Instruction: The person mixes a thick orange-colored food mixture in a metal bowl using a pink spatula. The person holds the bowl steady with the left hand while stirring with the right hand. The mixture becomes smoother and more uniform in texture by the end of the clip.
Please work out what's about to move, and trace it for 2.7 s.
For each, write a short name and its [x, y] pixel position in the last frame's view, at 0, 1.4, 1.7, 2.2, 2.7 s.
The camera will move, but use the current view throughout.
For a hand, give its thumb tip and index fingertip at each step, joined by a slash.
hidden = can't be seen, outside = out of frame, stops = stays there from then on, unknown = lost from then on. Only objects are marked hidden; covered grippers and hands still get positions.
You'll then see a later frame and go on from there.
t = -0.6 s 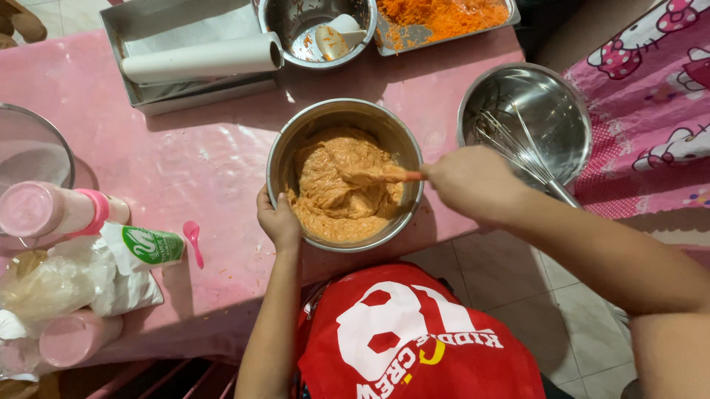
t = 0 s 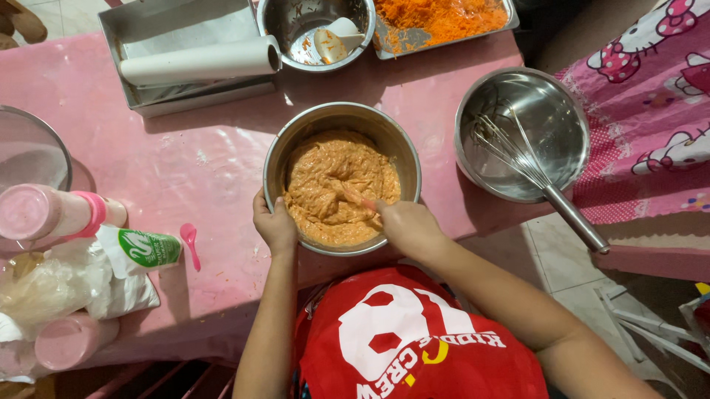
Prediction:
right hand: [383, 221]/[377, 205] [383, 220]/[385, 214] stops

